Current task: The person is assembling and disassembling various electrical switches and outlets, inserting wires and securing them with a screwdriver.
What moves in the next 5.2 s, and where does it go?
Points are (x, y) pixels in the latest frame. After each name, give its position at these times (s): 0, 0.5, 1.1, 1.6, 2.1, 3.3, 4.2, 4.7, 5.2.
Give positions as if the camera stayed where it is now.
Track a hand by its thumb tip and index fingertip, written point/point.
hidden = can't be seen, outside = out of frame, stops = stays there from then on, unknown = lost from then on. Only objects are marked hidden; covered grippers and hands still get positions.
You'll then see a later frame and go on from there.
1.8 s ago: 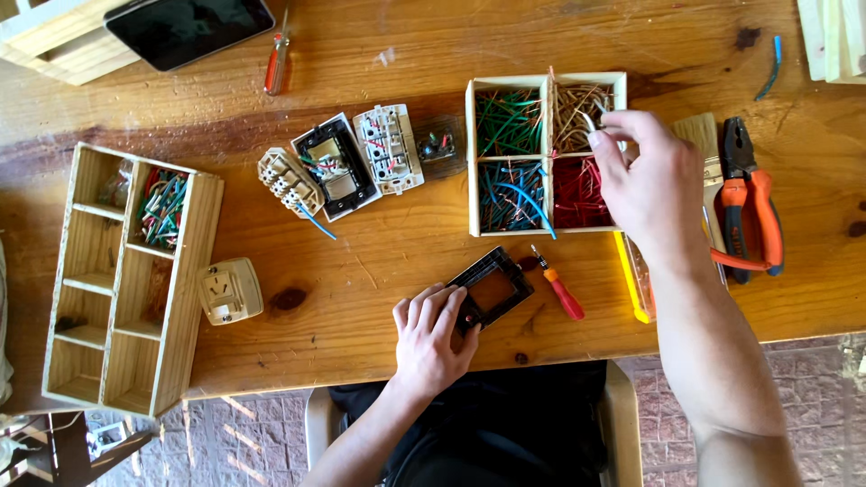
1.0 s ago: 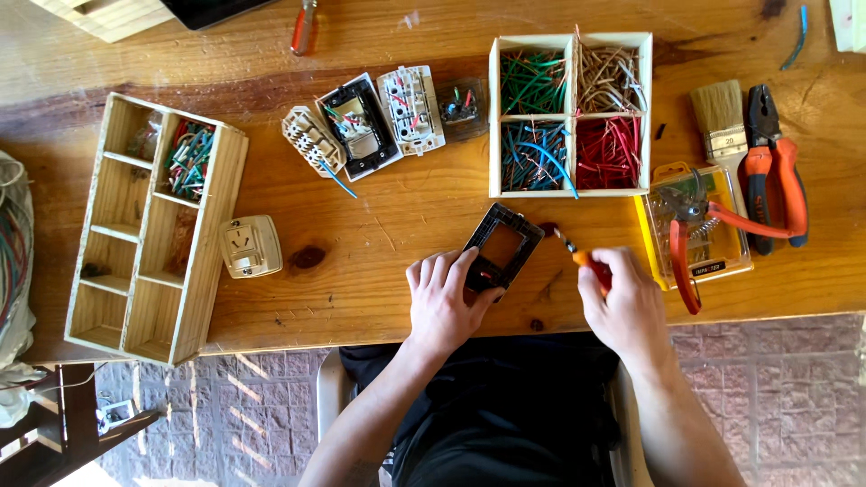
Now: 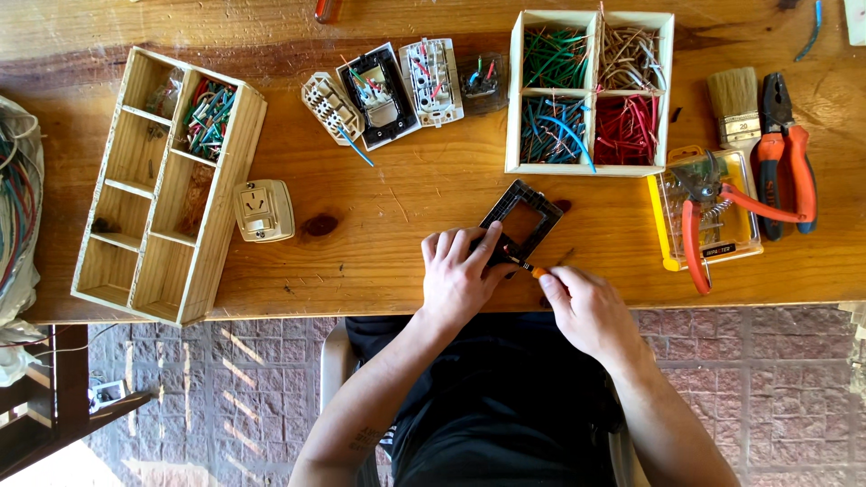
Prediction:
black plastic switch frame: (520, 223) (519, 218) (520, 219) (520, 219) (520, 221) (522, 220) (475, 237) (351, 216) (324, 178)
red and orange screwdriver: (540, 273) (543, 270) (545, 271) (543, 268) (593, 237) (583, 231) stops
left hand: (513, 265)/(498, 226) (517, 263)/(499, 222) (516, 264)/(499, 223) (514, 266)/(501, 223) (515, 264)/(500, 222) (514, 262)/(502, 218) (460, 265)/(450, 218) (387, 250)/(381, 230) (326, 162)/(305, 127)
right hand: (540, 279)/(543, 274) (538, 273)/(545, 261) (538, 277)/(550, 266) (534, 271)/(547, 262) (581, 242)/(596, 232) (616, 150)/(627, 145) (510, 262)/(501, 245) (414, 264)/(394, 230) (480, 255)/(477, 236)

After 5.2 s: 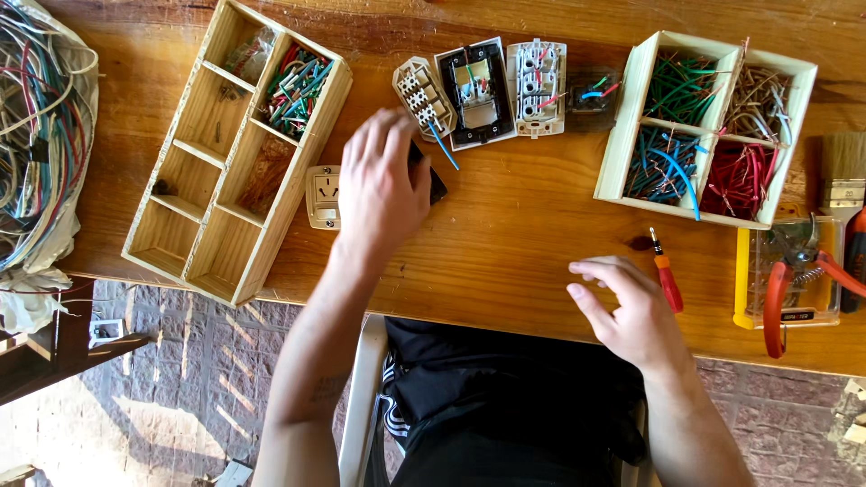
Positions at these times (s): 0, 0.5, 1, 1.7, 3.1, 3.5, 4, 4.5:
red and orange screwdriver: (666, 275) (666, 275) (665, 275) (676, 300) (654, 304) (659, 300) (650, 296) (647, 296)
beige socket module with blue wire: (425, 97) (419, 98) (570, 253) (587, 262) (582, 260) stops
left hand: (424, 161)/(414, 121) (423, 126)/(405, 74) (563, 284)/(576, 239) (576, 313)/(595, 232) (571, 304)/(592, 239) stops
right hand: (571, 286)/(571, 266) (625, 293)/(625, 280) (654, 297)/(683, 281) (667, 305)/(688, 280) (651, 313)/(660, 298) (688, 310)/(670, 294) (671, 310)/(672, 295) (666, 312)/(670, 299)

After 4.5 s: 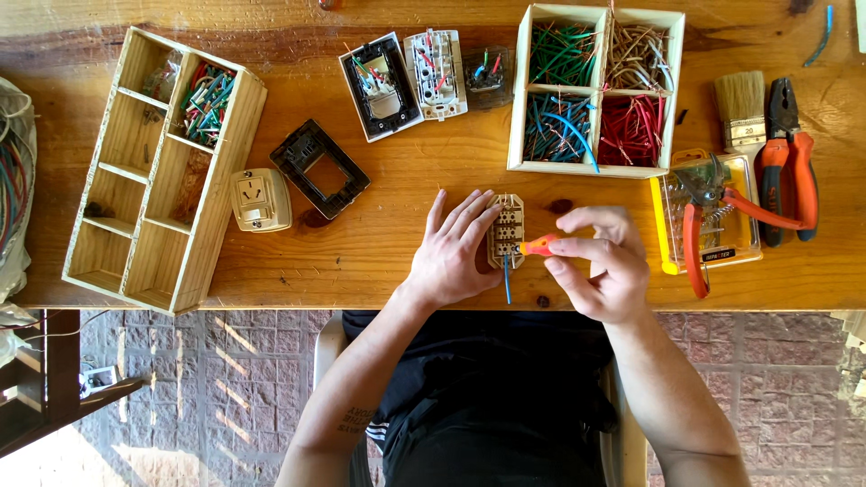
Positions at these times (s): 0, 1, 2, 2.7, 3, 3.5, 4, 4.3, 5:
red and orange screwdriver: (539, 246) (535, 244) (553, 239) (536, 233) (535, 230) (536, 229) (539, 223) (537, 222) (535, 229)
right hand: (553, 257)/(556, 245) (550, 260)/(542, 239) (556, 247)/(577, 240) (548, 244)/(548, 233) (546, 238)/(542, 225) (546, 243)/(549, 222) (553, 236)/(545, 220) (555, 235)/(545, 224) (546, 238)/(553, 229)

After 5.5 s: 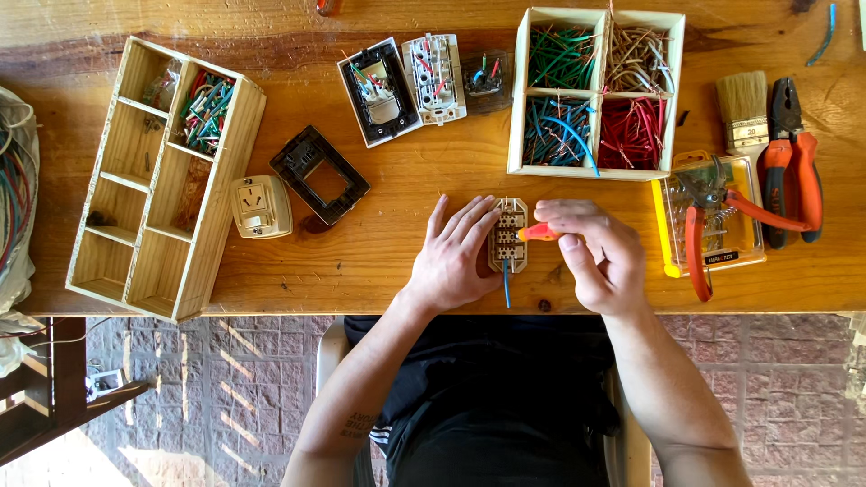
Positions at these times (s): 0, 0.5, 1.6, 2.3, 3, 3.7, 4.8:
red and orange screwdriver: (537, 233) (550, 229) (535, 229) (538, 227) (541, 230) (559, 230) (531, 228)
right hand: (560, 236)/(546, 227) (560, 239)/(571, 227) (543, 239)/(544, 228) (556, 238)/(545, 229) (537, 242)/(558, 234) (532, 228)/(542, 215) (540, 238)/(535, 225)

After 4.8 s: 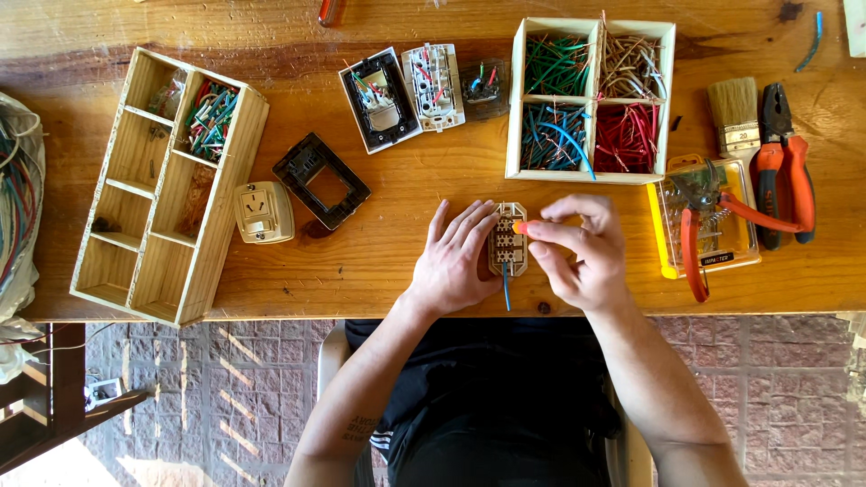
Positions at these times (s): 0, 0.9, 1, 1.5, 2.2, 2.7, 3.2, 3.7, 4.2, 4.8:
red and orange screwdriver: (529, 229) (571, 220) (561, 223) (541, 220) (541, 220) (541, 220) (541, 220) (555, 220) (547, 250) (529, 256)
right hand: (538, 239)/(534, 225) (584, 241)/(606, 247) (572, 241)/(592, 250) (520, 264)/(525, 263) (520, 297)/(532, 302) (630, 130)/(630, 161) (616, 152)/(619, 167) (562, 232)/(574, 218) (547, 256)/(544, 233) (519, 263)/(518, 241)

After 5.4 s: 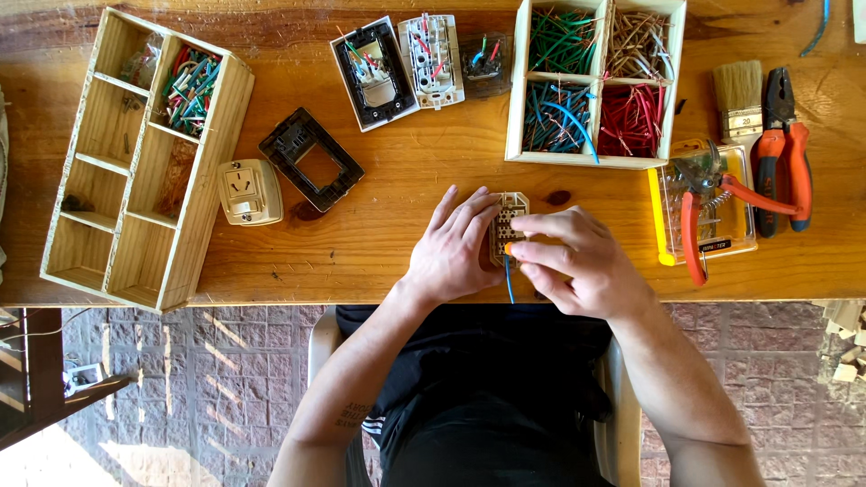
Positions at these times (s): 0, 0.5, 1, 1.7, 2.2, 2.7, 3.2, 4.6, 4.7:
red and orange screwdriver: (516, 249) (528, 246) (532, 244) (527, 246) (540, 243) (533, 231) (521, 229) stops
right hand: (521, 263)/(509, 252) (544, 254)/(536, 244) (543, 254)/(546, 244) (535, 256)/(539, 247) (552, 256)/(553, 247) (539, 241)/(546, 236) (528, 238)/(526, 235) (524, 240)/(529, 230) (522, 236)/(534, 225)

